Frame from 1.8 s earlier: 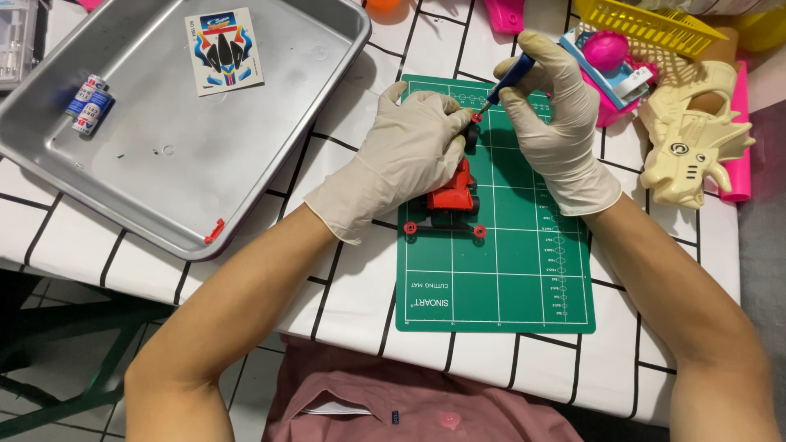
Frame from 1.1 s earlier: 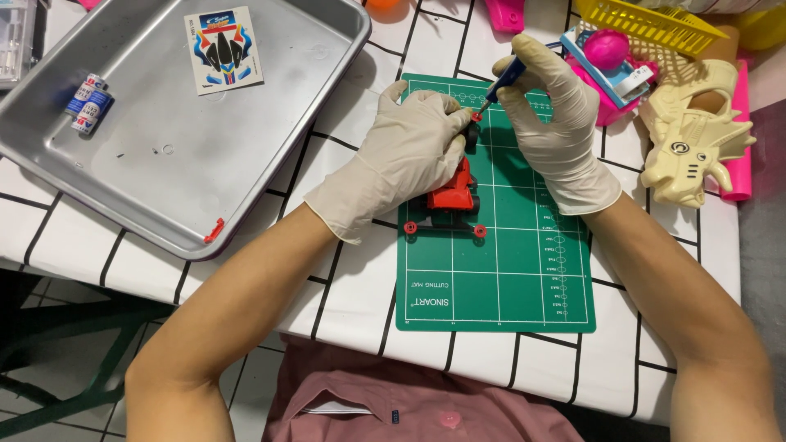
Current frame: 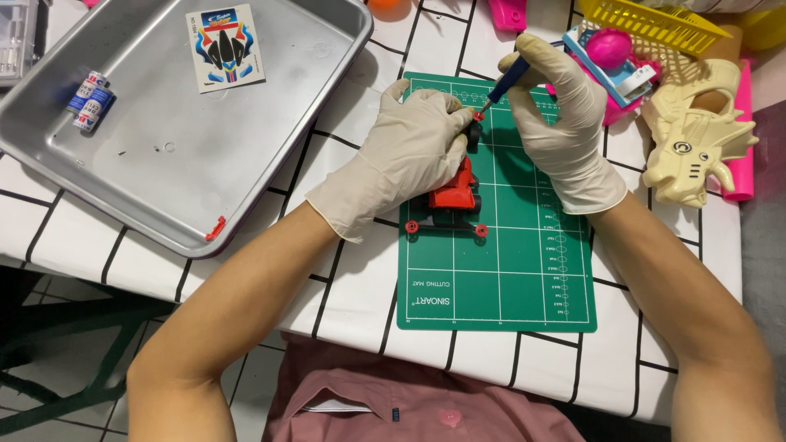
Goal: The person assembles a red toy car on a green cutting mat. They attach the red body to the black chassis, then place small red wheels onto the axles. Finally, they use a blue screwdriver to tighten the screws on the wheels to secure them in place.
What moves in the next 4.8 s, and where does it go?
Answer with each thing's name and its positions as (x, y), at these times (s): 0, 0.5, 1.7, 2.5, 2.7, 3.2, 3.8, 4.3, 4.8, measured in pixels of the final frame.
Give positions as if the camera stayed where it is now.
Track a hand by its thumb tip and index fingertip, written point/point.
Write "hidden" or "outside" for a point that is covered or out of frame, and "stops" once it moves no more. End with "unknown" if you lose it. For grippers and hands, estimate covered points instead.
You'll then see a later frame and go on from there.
right hand: (519, 79)/(524, 44) (521, 75)/(519, 45) (518, 68)/(525, 42) (525, 79)/(518, 51) (509, 79)/(523, 53) (514, 77)/(517, 56) (504, 83)/(519, 51) (508, 91)/(510, 49) (487, 96)/(512, 54)

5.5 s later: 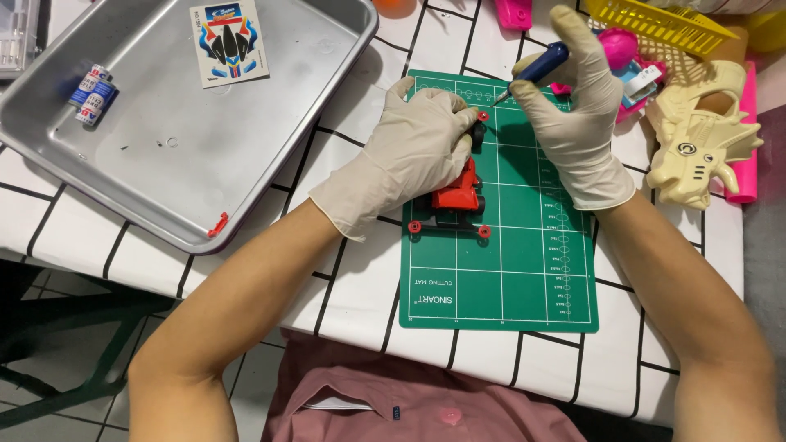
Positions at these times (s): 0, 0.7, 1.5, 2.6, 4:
blue screwdriver: (536, 71) (557, 50) (552, 55) (586, 47) (540, 91)
tiny silver screw: (161, 144) (161, 144) hidden hidden (472, 114)
left hand: (467, 140)/(471, 116) (498, 113)/(541, 63) (157, 147)/(164, 139) (468, 90)/(477, 84) (451, 111)/(460, 110)
right hand: (514, 75)/(560, 16) (547, 51)/(576, 25) (544, 51)/(571, 27) (550, 56)/outside (508, 105)/(578, 38)

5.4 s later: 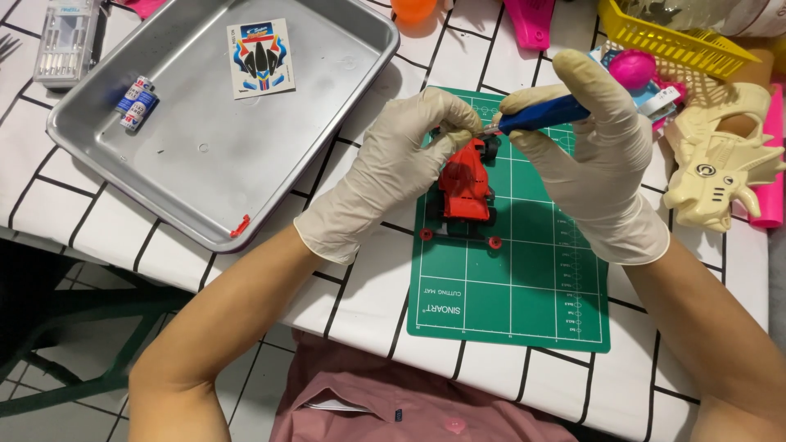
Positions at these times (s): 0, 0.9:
blue screwdriver: (538, 115) (476, 65)
tiny silver screw: (480, 133) (439, 104)
left hand: (466, 135)/(474, 127) (412, 125)/(424, 89)
right hand: (512, 123)/(565, 61) (461, 84)/(490, 26)

